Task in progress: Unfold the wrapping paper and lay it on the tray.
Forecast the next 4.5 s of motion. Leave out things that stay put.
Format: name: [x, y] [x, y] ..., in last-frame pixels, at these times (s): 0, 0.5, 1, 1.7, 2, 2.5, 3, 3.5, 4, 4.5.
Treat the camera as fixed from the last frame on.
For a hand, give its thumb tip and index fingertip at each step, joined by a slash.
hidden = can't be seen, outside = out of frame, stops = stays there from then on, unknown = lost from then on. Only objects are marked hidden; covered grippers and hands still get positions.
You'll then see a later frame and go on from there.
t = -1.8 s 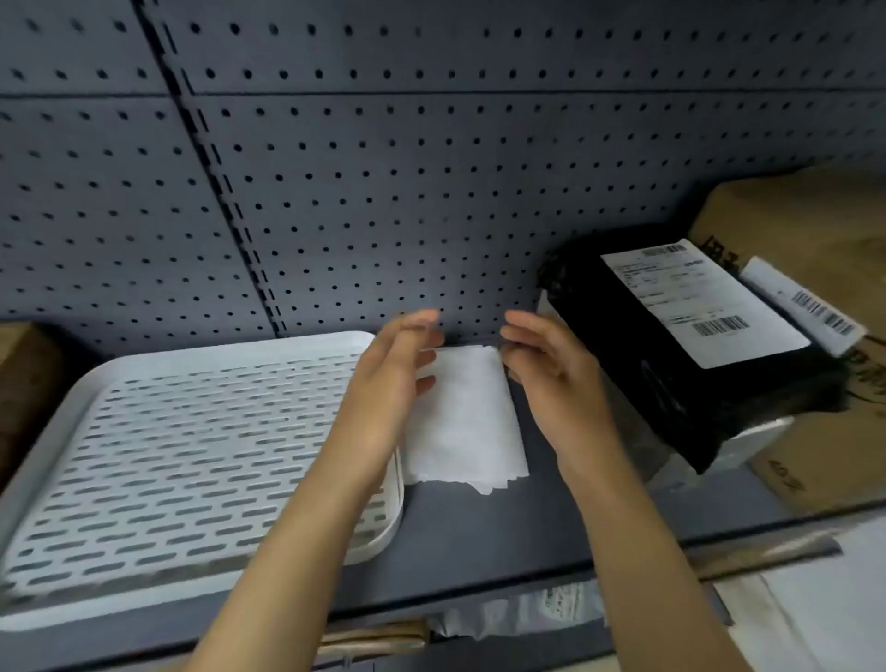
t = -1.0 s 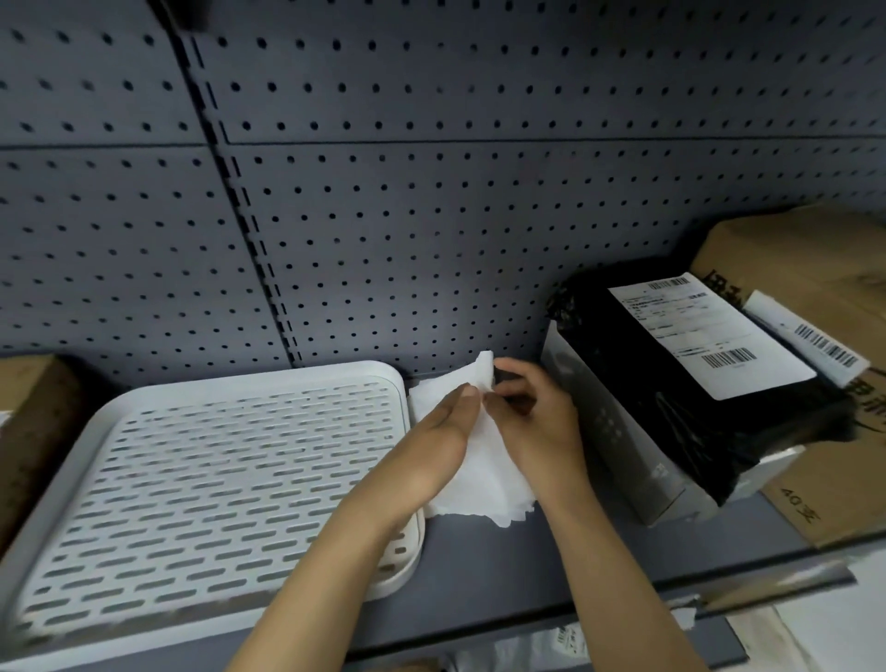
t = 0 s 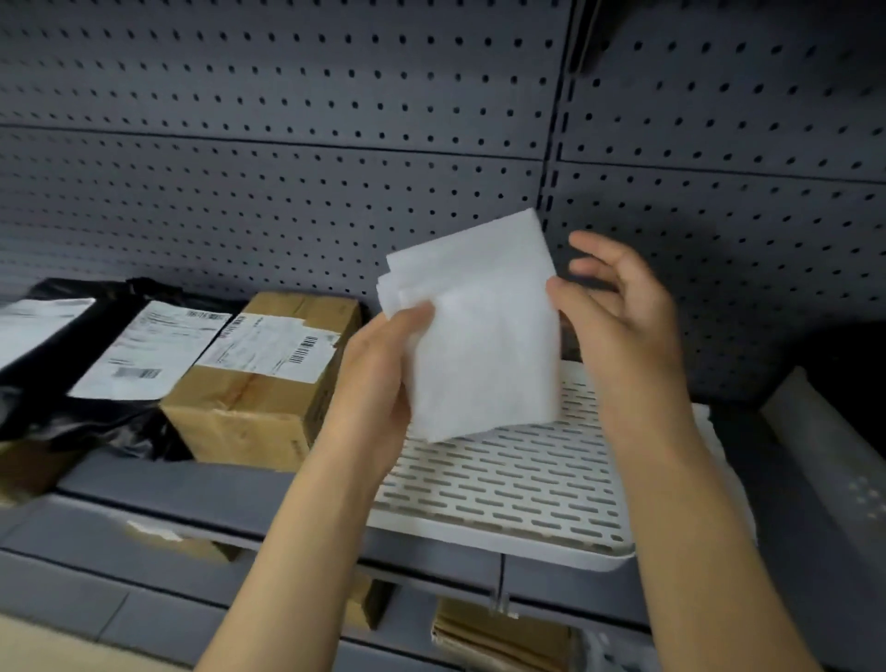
white wrapping paper sheet: [478, 333] [272, 280] [265, 275] [361, 319] [389, 327] [283, 330] [293, 350] [290, 401] [263, 384] [277, 355]
left hand: [430, 310]/[449, 302] [288, 262]/[352, 309] [280, 226]/[329, 310] [261, 220]/[287, 250] [280, 234]/[292, 269] [359, 197]/[376, 250] [375, 252]/[406, 203] [382, 259]/[408, 282] [373, 250]/[418, 261] [338, 224]/[348, 245]
right hand: [555, 281]/[566, 238] [304, 286]/[339, 278] [303, 291]/[329, 290] [574, 226]/[571, 254] [617, 256]/[611, 280] [323, 361]/[349, 299] [375, 282]/[398, 271] [416, 243]/[422, 246] [387, 250]/[400, 258] [463, 239]/[459, 253]

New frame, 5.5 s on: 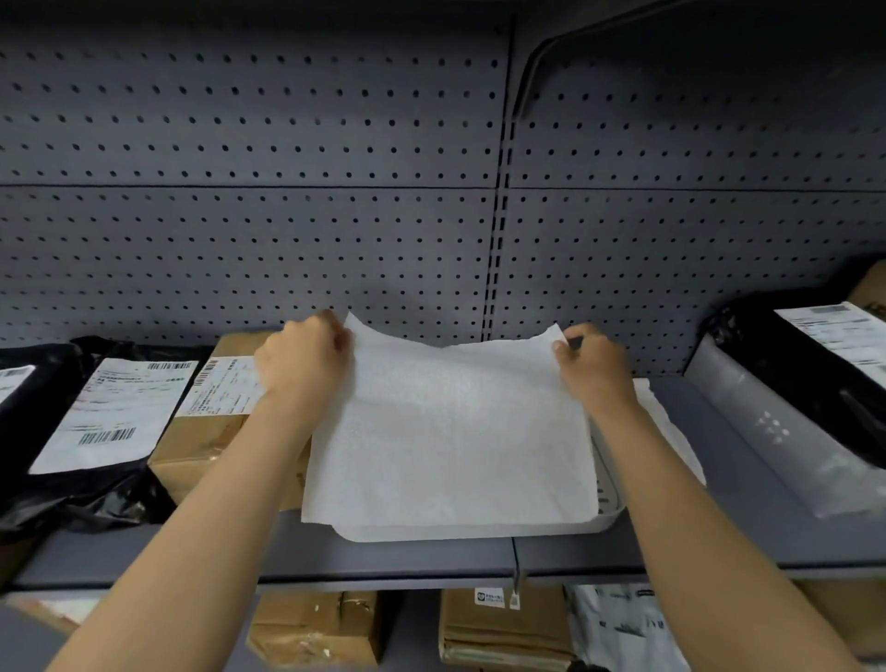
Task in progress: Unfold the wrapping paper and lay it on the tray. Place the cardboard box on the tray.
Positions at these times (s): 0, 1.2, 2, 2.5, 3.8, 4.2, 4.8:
white wrapping paper sheet: [454, 436] [467, 458] [393, 441] stops
short taped cardboard box: [221, 416] [221, 416] [221, 416] [221, 416] [267, 364] [420, 343] [487, 409]
left hand: [333, 329]/[326, 334] [454, 415]/[441, 380] [418, 349]/[422, 330] [158, 307]/[181, 301] [169, 299]/[184, 282] [334, 287]/[344, 279] [450, 348]/[430, 335]
right hand: [562, 342]/[566, 344] [468, 416]/[480, 386] [456, 336]/[470, 307] [312, 297]/[319, 261] [317, 332]/[299, 338] [459, 301]/[441, 311] [538, 362]/[534, 390]

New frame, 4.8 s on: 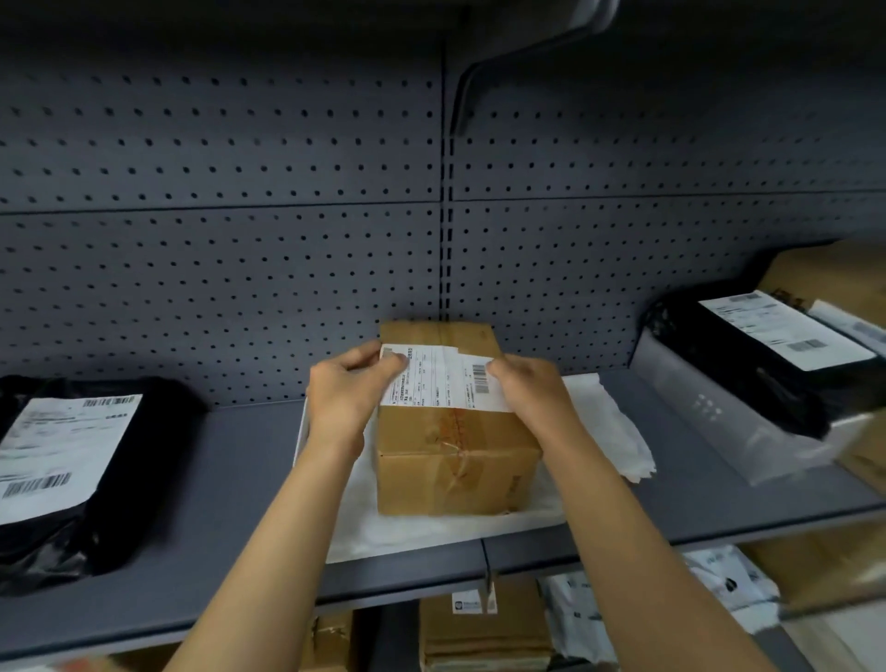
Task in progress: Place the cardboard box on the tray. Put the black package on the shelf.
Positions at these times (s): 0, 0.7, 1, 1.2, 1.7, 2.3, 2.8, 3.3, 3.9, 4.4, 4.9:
left hand: [407, 358]/[387, 347] [330, 334]/[340, 332] [140, 307]/[163, 298] outside outside outside outside outside outside outside outside
right hand: [492, 365]/[491, 392] [465, 323]/[472, 294] [316, 307]/[322, 255] [185, 349]/[190, 295] outside outside outside outside outside outside outside

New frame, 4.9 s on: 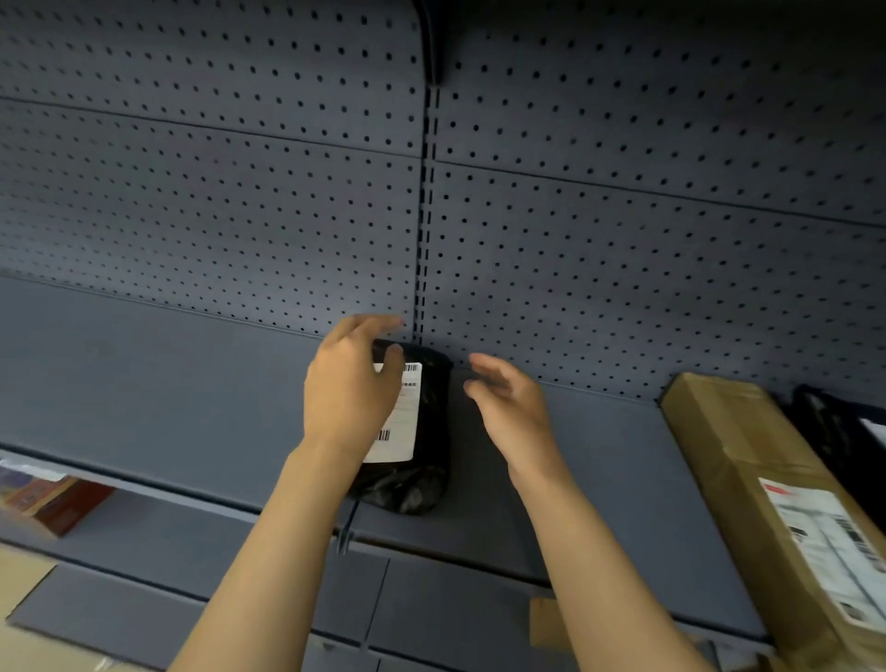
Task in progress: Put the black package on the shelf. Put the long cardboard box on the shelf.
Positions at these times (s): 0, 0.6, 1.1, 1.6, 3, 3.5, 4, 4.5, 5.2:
long cardboard box: [789, 513] [789, 513] [789, 513] [791, 534] [350, 422] [360, 422] stops
black labeled package: [847, 436] [847, 436] [847, 436] [847, 436] [847, 436] [847, 436] [847, 436] [847, 436] [859, 487]
left hand: [395, 347]/[400, 318] [657, 320]/[653, 298] [788, 394]/[757, 355] [769, 460]/[762, 459] [339, 359]/[349, 380] [362, 283]/[353, 243] [700, 291]/[669, 233] outside outside
right hand: [469, 383]/[465, 355] [726, 375]/[729, 332] [878, 445]/[870, 405] [870, 502]/[847, 495] [397, 374]/[417, 357] [468, 337]/[463, 324] [804, 354]/[795, 318] outside outside

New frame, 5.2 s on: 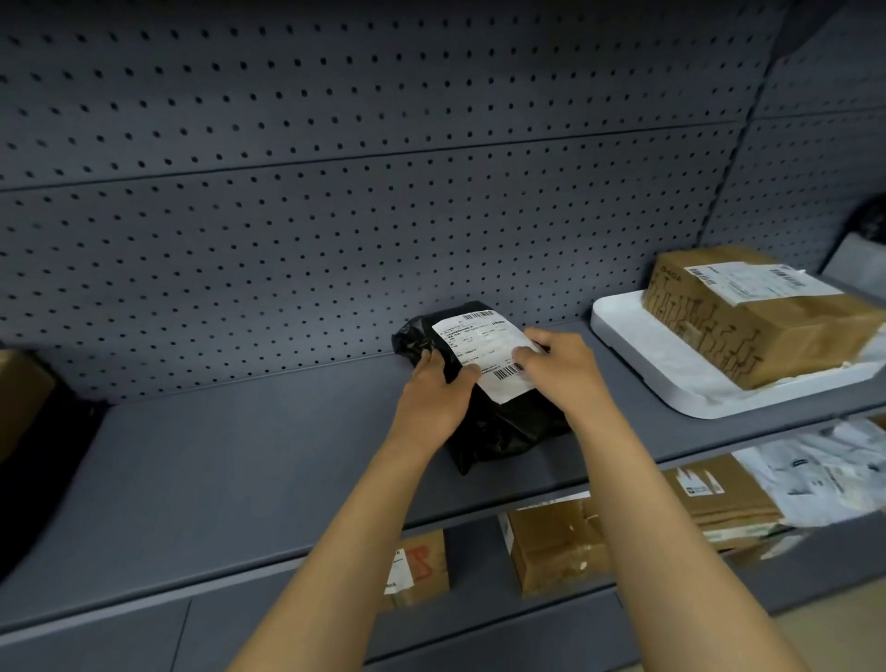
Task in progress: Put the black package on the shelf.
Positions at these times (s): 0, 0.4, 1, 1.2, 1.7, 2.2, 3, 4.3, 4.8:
black labeled package: [487, 367] [439, 325] [156, 366] [93, 402] [111, 469] [106, 506] stops
black labeled package: hidden [497, 393] [497, 393] [497, 393] [497, 393] [497, 393] [497, 393] [197, 373] [80, 432]
left hand: [474, 361]/[452, 340] [399, 314]/[407, 295] [112, 353]/[122, 320] [60, 395]/[79, 364] [102, 463]/[67, 414] [95, 352]/[88, 317] [411, 337]/[408, 321] [144, 364]/[151, 338] [36, 422]/[41, 402]
right hand: [525, 358]/[517, 365] [473, 299]/[453, 279] [195, 344]/[142, 324] [143, 376]/[90, 362] [148, 460]/[152, 415] [129, 374]/[129, 337] [518, 301]/[516, 274] [230, 347]/[228, 317] [110, 412]/[115, 380]

